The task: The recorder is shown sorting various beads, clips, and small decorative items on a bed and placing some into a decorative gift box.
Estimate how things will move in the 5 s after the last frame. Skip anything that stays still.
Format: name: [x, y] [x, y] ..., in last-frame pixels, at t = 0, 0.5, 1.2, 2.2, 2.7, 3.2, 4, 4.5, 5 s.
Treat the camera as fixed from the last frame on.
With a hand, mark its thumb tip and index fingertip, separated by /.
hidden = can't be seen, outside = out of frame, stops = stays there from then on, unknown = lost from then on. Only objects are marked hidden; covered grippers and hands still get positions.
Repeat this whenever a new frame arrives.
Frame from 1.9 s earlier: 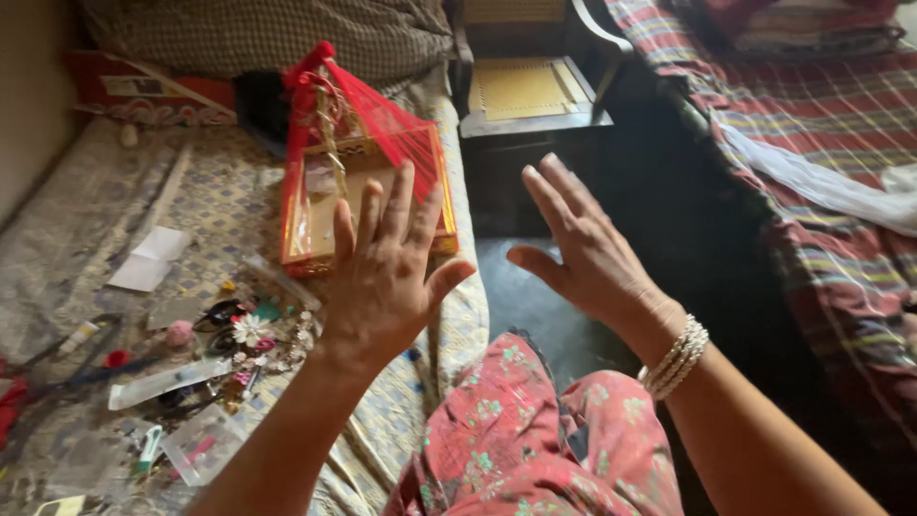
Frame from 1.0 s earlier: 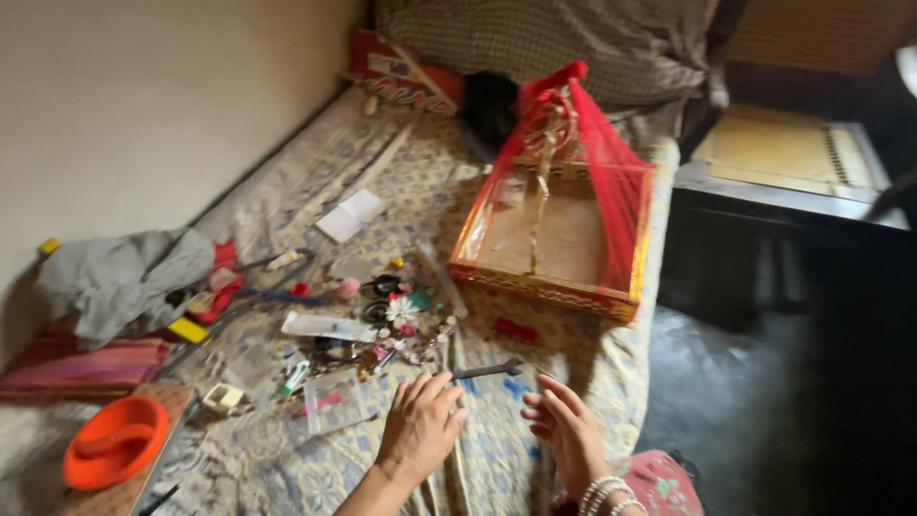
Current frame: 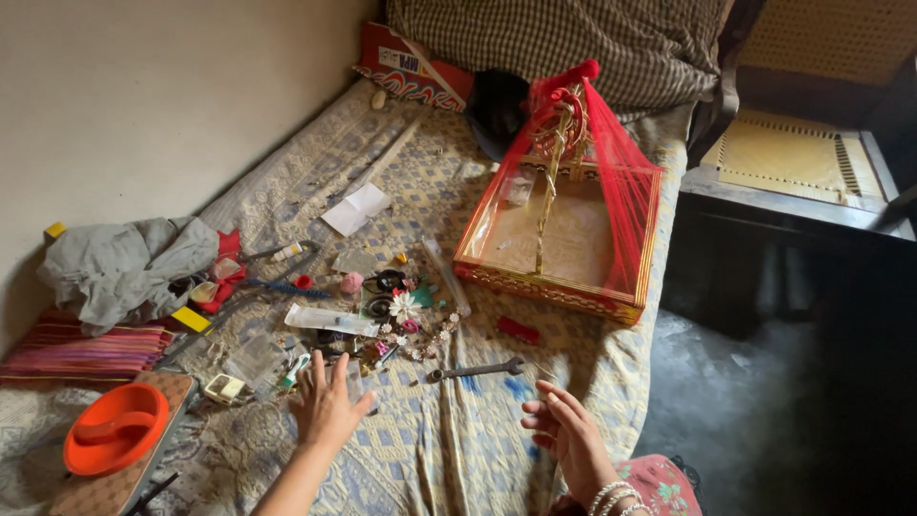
clear square plastic box: [341, 393] [402, 376] [477, 395] [474, 326] [499, 262] [488, 246] [416, 218] [406, 187] [400, 164]
left hand: [375, 396]/[342, 353] [427, 396]/[406, 336] [492, 423]/[486, 337] [432, 407]/[376, 374] [443, 427]/[383, 384] [442, 420]/[385, 378] [400, 423]/[385, 396] [388, 406]/[380, 386] [407, 436]/[388, 407]
right hand: [556, 398]/[540, 384] [522, 345]/[509, 344] [509, 374]/[499, 366] [520, 333]/[511, 333] [518, 295]/[504, 295] [516, 285]/[501, 285] [459, 263]/[449, 261] [443, 239]/[430, 239] [428, 223]/[418, 225]

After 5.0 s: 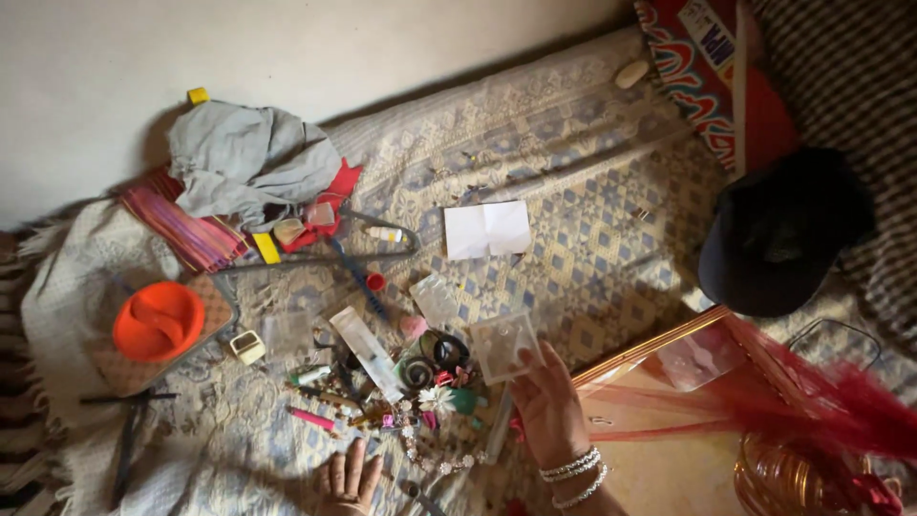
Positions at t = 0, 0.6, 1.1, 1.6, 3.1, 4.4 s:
clear square plastic box: [504, 347] [508, 335] [502, 301] [470, 296] [454, 338] [423, 334]
left hand: [374, 486]/[376, 455] [359, 508]/[366, 476] [395, 401]/[391, 385] [402, 391]/[402, 374] [414, 336]/[418, 329] [432, 320]/[434, 319]
right hand: [538, 364]/[536, 340] [536, 354]/[536, 326] [539, 324]/[544, 300] [530, 321]/[539, 300] [509, 352]/[519, 346] [518, 504]/[562, 482]

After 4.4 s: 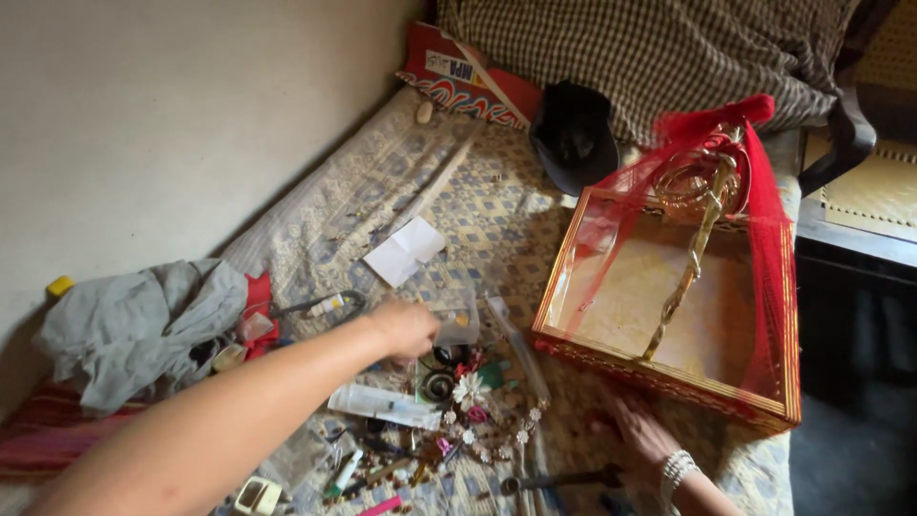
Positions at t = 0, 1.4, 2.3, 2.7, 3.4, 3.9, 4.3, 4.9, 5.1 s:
long translucent plastic case with hook: [517, 345] [517, 345] [465, 339] [486, 342] [608, 304] [583, 276] [569, 276] stops
left hand: [422, 342]/[420, 344] [418, 357]/[415, 350] [450, 321]/[456, 293] [485, 332]/[497, 304] [474, 335]/[485, 327] [467, 328]/[477, 322] stops
right hand: [598, 426]/[603, 382] [529, 377]/[538, 349] [499, 403]/[511, 364] [494, 422]/[502, 391] [586, 340]/[580, 348] [566, 309]/[574, 325] [557, 317]/[566, 312] [600, 322]/[597, 309] [572, 361]/[567, 351]

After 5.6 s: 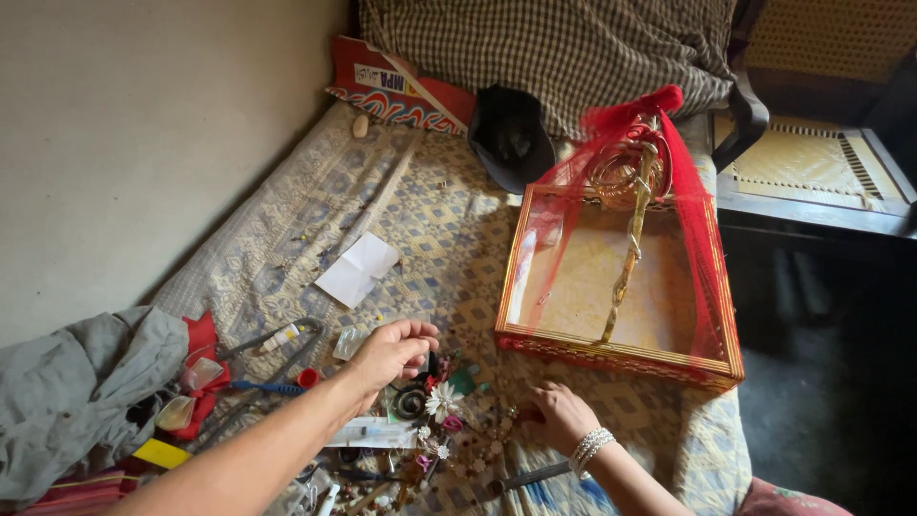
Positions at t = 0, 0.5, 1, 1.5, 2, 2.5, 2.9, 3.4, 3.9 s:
red lipstick: [545, 416] [540, 409] [528, 351] [552, 327] [479, 352] [460, 381] [466, 362] [470, 356] [469, 381]
left hand: [425, 343]/[435, 338] [420, 349]/[430, 341] [429, 364]/[438, 357] [443, 361]/[448, 346] [497, 388]/[480, 316] [464, 318]/[464, 330] [439, 317]/[444, 366] [459, 362]/[455, 339] [487, 408]/[456, 391]
right hand: [529, 425]/[530, 390] [561, 416]/[548, 384] [539, 352]/[520, 327] [563, 321]/[552, 318] [506, 345]/[481, 339] [481, 371]/[463, 347] [487, 364]/[471, 348] [491, 376]/[490, 339] [484, 358]/[489, 346]

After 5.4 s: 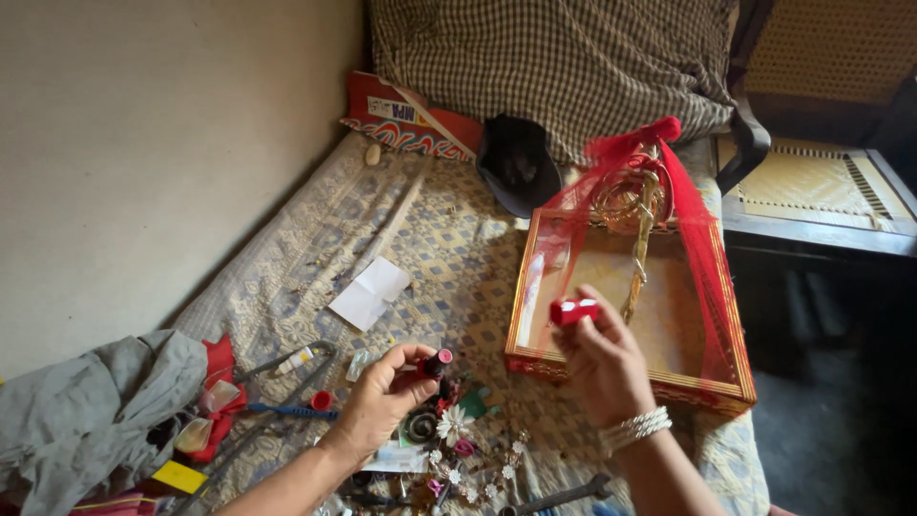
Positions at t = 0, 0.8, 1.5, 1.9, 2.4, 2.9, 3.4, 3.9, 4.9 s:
red lipstick: [434, 364] [440, 378] [458, 377] [466, 381] [457, 379] [472, 361] [595, 321] [575, 273] [552, 220]
red lipstick cap: [573, 311] [499, 350] [484, 369] [483, 375] [478, 374] [493, 356] [609, 318] [583, 268] hidden
left hand: [436, 386]/[439, 362] [454, 393]/[454, 367] [453, 400]/[456, 367] [455, 397]/[465, 379] [449, 391]/[455, 368] [459, 375]/[459, 358] [462, 387]/[463, 365] [455, 360]/[462, 349] [448, 339]/[453, 334]
right hand: [589, 315]/[585, 288] [503, 367]/[504, 326] [495, 383]/[486, 345] [493, 390]/[481, 350] [483, 391]/[480, 356] [477, 379]/[476, 341] [590, 327]/[586, 321] [575, 273]/[578, 273] [553, 235]/[558, 229]

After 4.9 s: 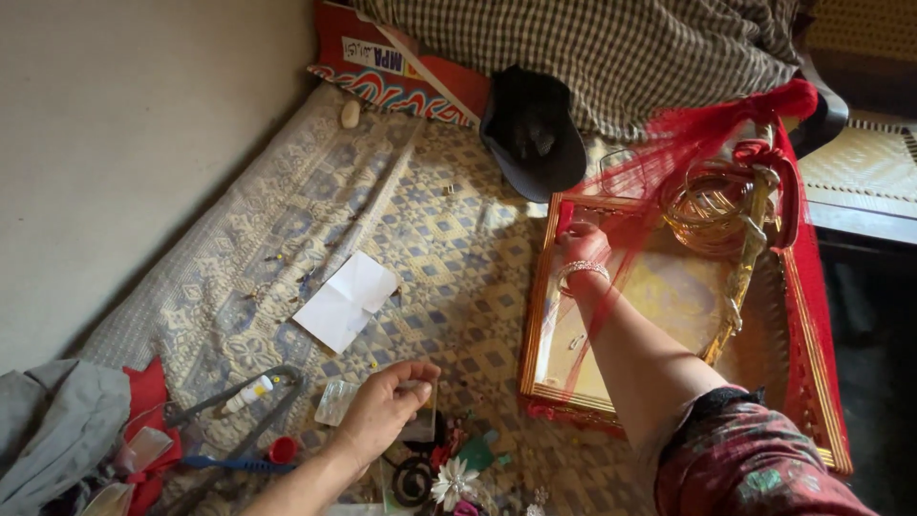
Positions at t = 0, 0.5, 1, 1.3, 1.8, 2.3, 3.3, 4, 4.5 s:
red cloth: [149, 433] [149, 433] [149, 433] [149, 433] [149, 433] [149, 433] [149, 433] [132, 449] [112, 466]
left hand: [430, 387]/[438, 378] [427, 387]/[434, 378] [418, 390]/[428, 380] [397, 390]/[406, 378] [314, 397]/[329, 385] [225, 417]/[237, 404] [200, 490]/[210, 477] [106, 487]/[97, 494] [47, 432]/[91, 433]
right hand: [565, 234]/[571, 227] [561, 239]/[562, 226] [565, 241]/[555, 225] [581, 254]/[591, 229] [593, 362]/[594, 326] [432, 500]/[415, 472] outside outside/[400, 509] outside/[409, 505]

